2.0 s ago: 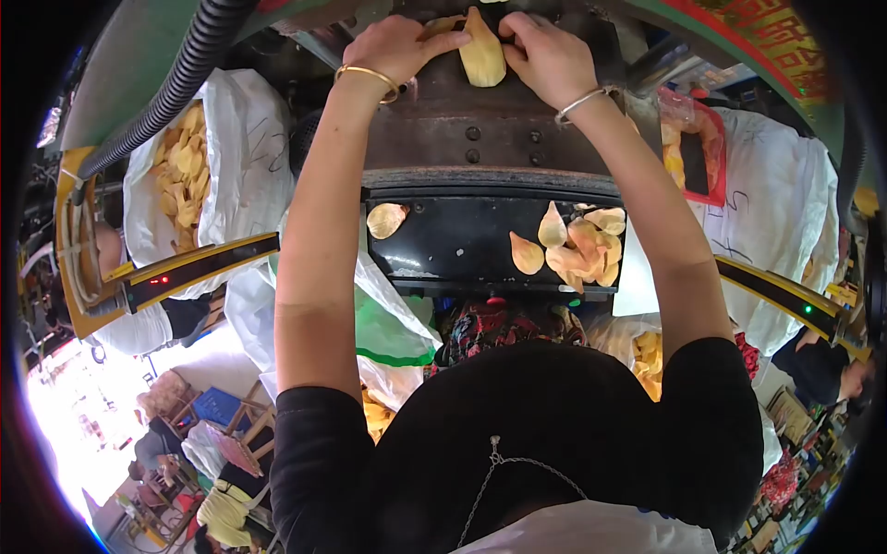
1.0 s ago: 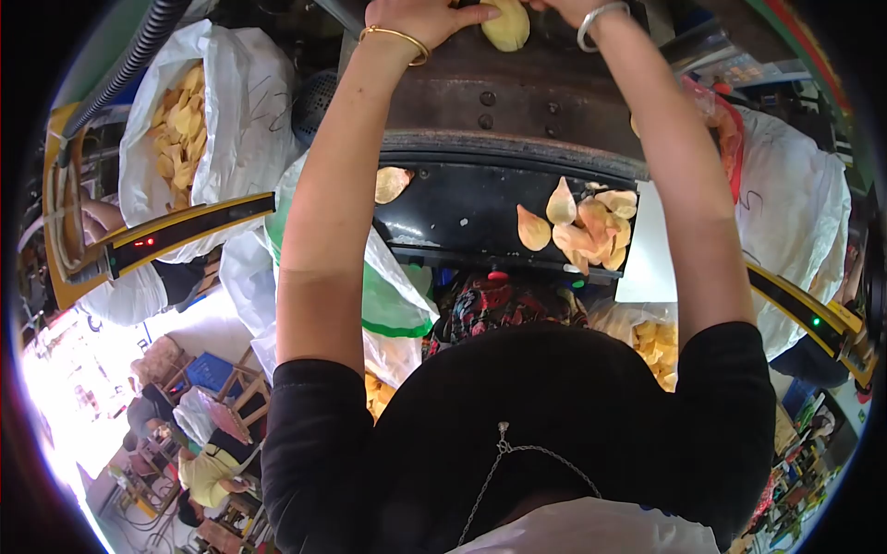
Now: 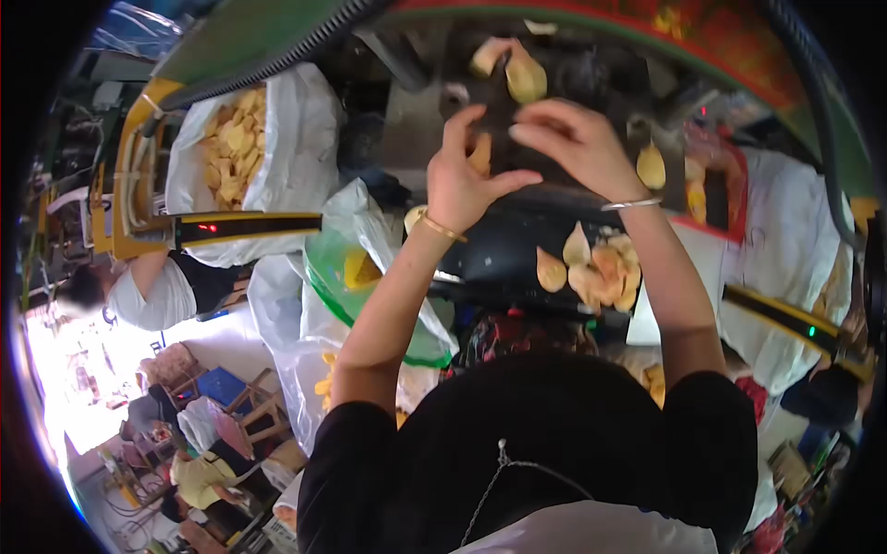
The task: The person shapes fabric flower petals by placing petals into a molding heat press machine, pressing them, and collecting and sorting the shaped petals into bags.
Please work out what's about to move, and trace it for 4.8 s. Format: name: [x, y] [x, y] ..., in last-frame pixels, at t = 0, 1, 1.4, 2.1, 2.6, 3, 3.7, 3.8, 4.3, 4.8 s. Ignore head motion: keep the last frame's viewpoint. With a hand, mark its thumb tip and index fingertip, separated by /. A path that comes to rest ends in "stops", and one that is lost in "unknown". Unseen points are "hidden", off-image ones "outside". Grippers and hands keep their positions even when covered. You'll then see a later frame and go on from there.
yellow-pink fabric petal: [650, 166] [650, 166] [650, 166] [650, 166] [650, 166] [650, 166] [650, 166] [654, 162] [624, 229] [619, 258]
yellow-pink fabric petal: hidden [569, 212] [602, 224] [507, 43] hidden hidden [530, 41] stops
small stack of fabric petals: [480, 154] [521, 218] hidden hidden hidden hidden hidden hidden [559, 253] [538, 269]
left hand: [527, 165]/[478, 114] [508, 192]/[516, 193] [501, 141]/[487, 140] [512, 47]/[500, 32] [519, 46]/[514, 40] [508, 49]/[506, 37] [569, 233]/[557, 230] [597, 219]/[591, 211] [593, 225]/[587, 217] [572, 251]/[570, 247]
right hand: [520, 130]/[530, 120] [594, 211]/[594, 205] [614, 182]/[605, 176] [527, 35]/[539, 39] [527, 42]/[525, 42] [523, 76]/[517, 50] [680, 172]/[685, 164] [668, 154]/[675, 146] [631, 220]/[629, 211] [626, 247]/[619, 245]

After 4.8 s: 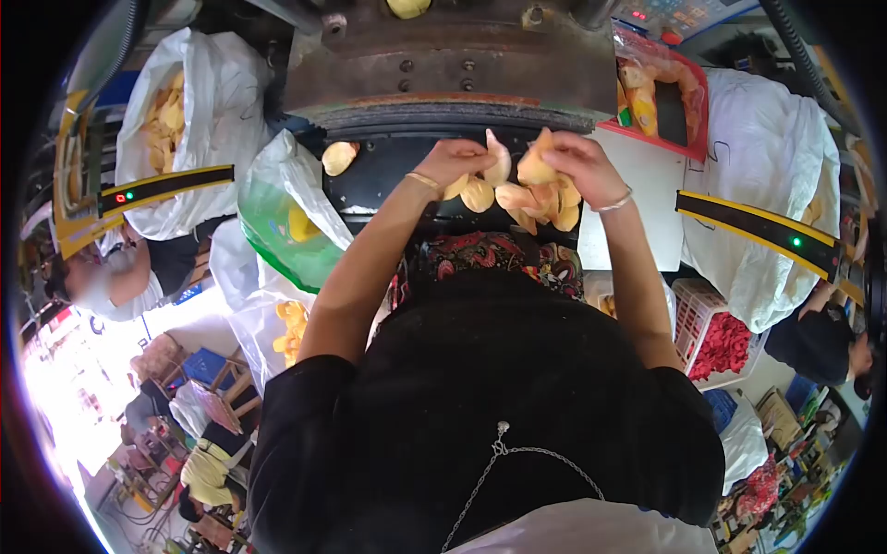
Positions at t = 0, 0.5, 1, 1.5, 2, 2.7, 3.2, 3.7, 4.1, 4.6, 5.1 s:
yellow-pink fabric petal: [536, 162] [506, 141] outside outside outside outside outside outside outside stops
yellow-pink fabric petal: [496, 161] [490, 141] outside outside outside outside outside outside outside stops
yellow-pink fabric petal: [477, 194] [477, 194] [477, 194] [477, 194] [477, 194] [477, 194] [477, 194] [477, 194] [478, 192] [476, 151] [496, 122]
small stack of fabric petals: [455, 187] [446, 169] [429, 7] outside outside outside outside [433, 46] [434, 101] [437, 178] [440, 153]
left hand: [490, 164]/[489, 161] [483, 140]/[489, 131] outside outside outside outside outside [458, 2]/outside [469, 182]/[467, 176] [460, 132]/[468, 141] [485, 111]/[485, 111]
right hand: [541, 149]/[536, 148] [507, 146]/[504, 142] outside outside outside outside outside outside [492, 157]/[497, 148] [489, 155]/[485, 153] [505, 100]/[497, 98]

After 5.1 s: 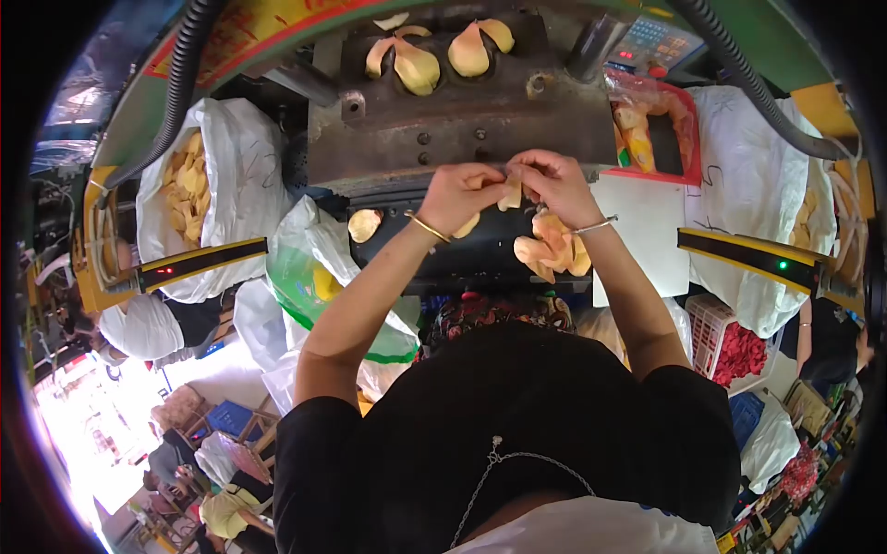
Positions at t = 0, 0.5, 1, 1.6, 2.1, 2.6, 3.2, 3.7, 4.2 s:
small stack of fabric petals: [466, 226] [448, 125] hidden hidden hidden hidden hidden [448, 70] hidden
left hand: [501, 184]/[501, 182] [468, 76]/[463, 70] [468, 24]/[459, 13] [479, 29]/[470, 22] [460, 46]/[459, 26] [460, 40]/[457, 24] [485, 42]/[476, 41] [487, 41]/[479, 33] [515, 30]/[512, 15]
right hand: [518, 172]/[511, 169] outside [483, 21]/[486, 7] [475, 33]/[470, 18] [476, 42]/[467, 19] [486, 71]/[456, 36] [510, 40]/[506, 27] [516, 52]/[515, 36] [581, 57]/[574, 54]

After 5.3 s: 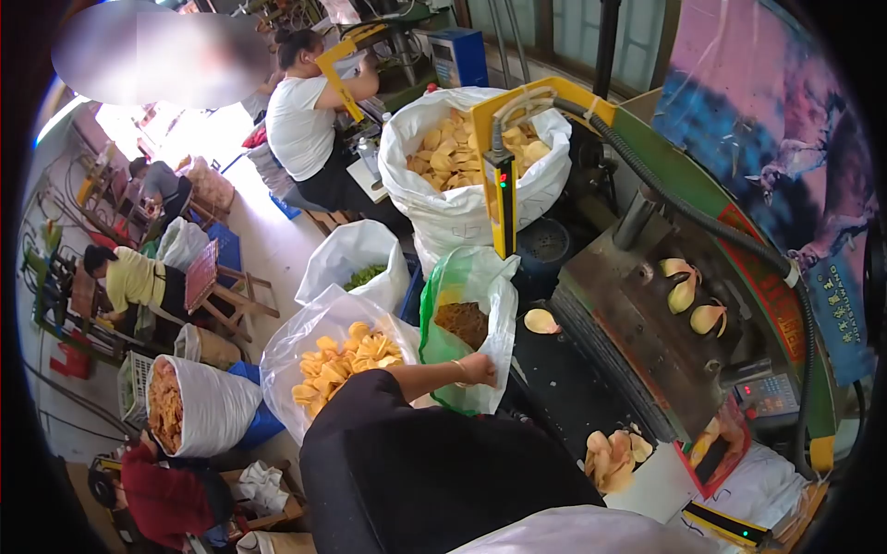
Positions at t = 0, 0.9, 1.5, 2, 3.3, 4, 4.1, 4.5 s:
small stack of fabric petals: hidden hidden hidden hidden [545, 385] [566, 383] [568, 387] [540, 356]
yellow-pink fabric petal: hidden hidden hidden hidden [566, 398] [591, 390] [587, 396] [563, 359]
left hand: [497, 384]/[486, 377] [485, 380]/[477, 374] [441, 355]/[437, 358] [448, 373]/[444, 374] [575, 380]/[573, 382] [602, 376]/[595, 379] [599, 378]/[591, 386] [570, 351]/[565, 350]
right hand: [598, 509]/[601, 504] [581, 487]/[579, 497] [646, 510]/[646, 511] [643, 520]/[650, 520] [581, 386]/[583, 388] [606, 383]/[606, 380] [607, 383]/[607, 379] [600, 388]/[600, 383]

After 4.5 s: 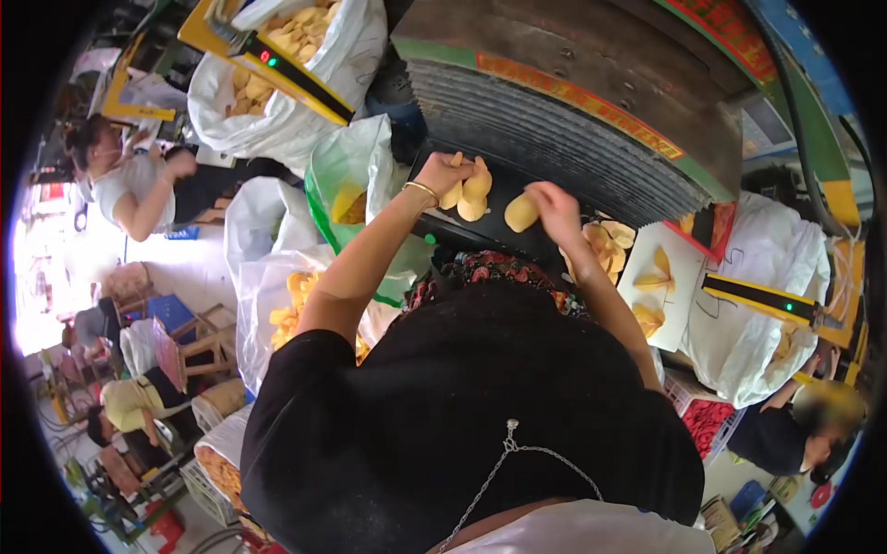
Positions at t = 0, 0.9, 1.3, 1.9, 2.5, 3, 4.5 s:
small stack of fabric petals: [450, 193] [511, 165] [549, 39] [536, 38] [536, 51] [527, 46] [540, 58]
yellow-pink fabric petal: [477, 181] [536, 172] [565, 53] [557, 54] [558, 59] [558, 60] [567, 59]
left hand: [478, 170]/[474, 172] [543, 142]/[542, 139] [584, 21]/[581, 8] [570, 25]/[570, 26] [568, 30]/[566, 32] [567, 32]/[558, 32] [577, 31]/[565, 19]
right hand: [534, 192]/[531, 186] [555, 133]/[555, 135] [585, 14]/[577, 19] [573, 17]/[570, 27] [579, 29]/[580, 45] [578, 38]/[584, 53] [585, 42]/[590, 51]

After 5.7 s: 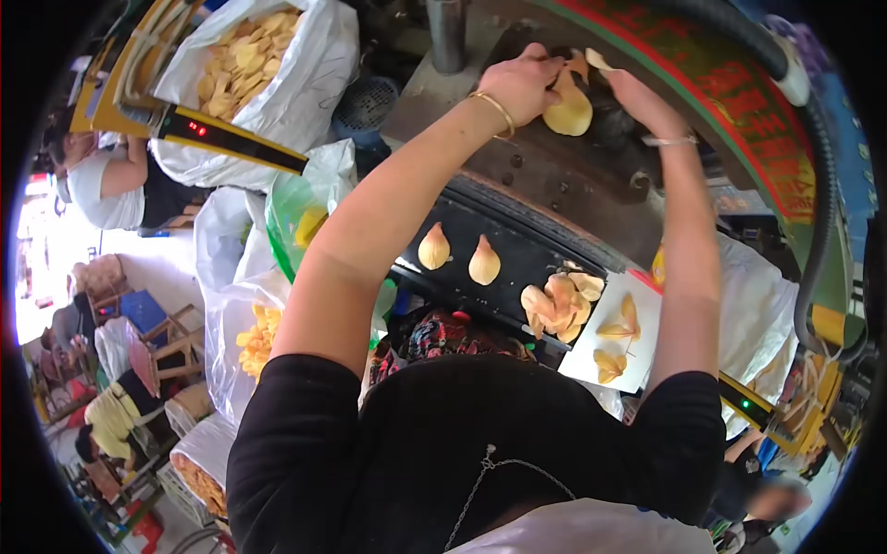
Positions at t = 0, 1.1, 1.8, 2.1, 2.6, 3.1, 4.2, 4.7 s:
small stack of fabric petals: hidden [484, 154] [505, 256] [511, 292] [550, 265] [549, 252] [581, 115] [594, 145]
yellow-pink fabric petal: hidden hidden [541, 287] [561, 272] [582, 270] [586, 237] [608, 121] [627, 144]
left hand: [558, 98]/[564, 62] [525, 119]/[519, 113] [526, 287]/[525, 274] [557, 279]/[553, 263] [583, 246]/[580, 246] [584, 226]/[580, 221] [591, 84]/[590, 76] [637, 131]/[621, 123]
right hand: [595, 60]/[598, 39] [586, 115]/[610, 74] [571, 306]/[580, 293] [579, 274]/[574, 271] [598, 264]/[603, 255] [651, 217]/[654, 209] [620, 96]/[604, 92] [619, 113]/[608, 115]

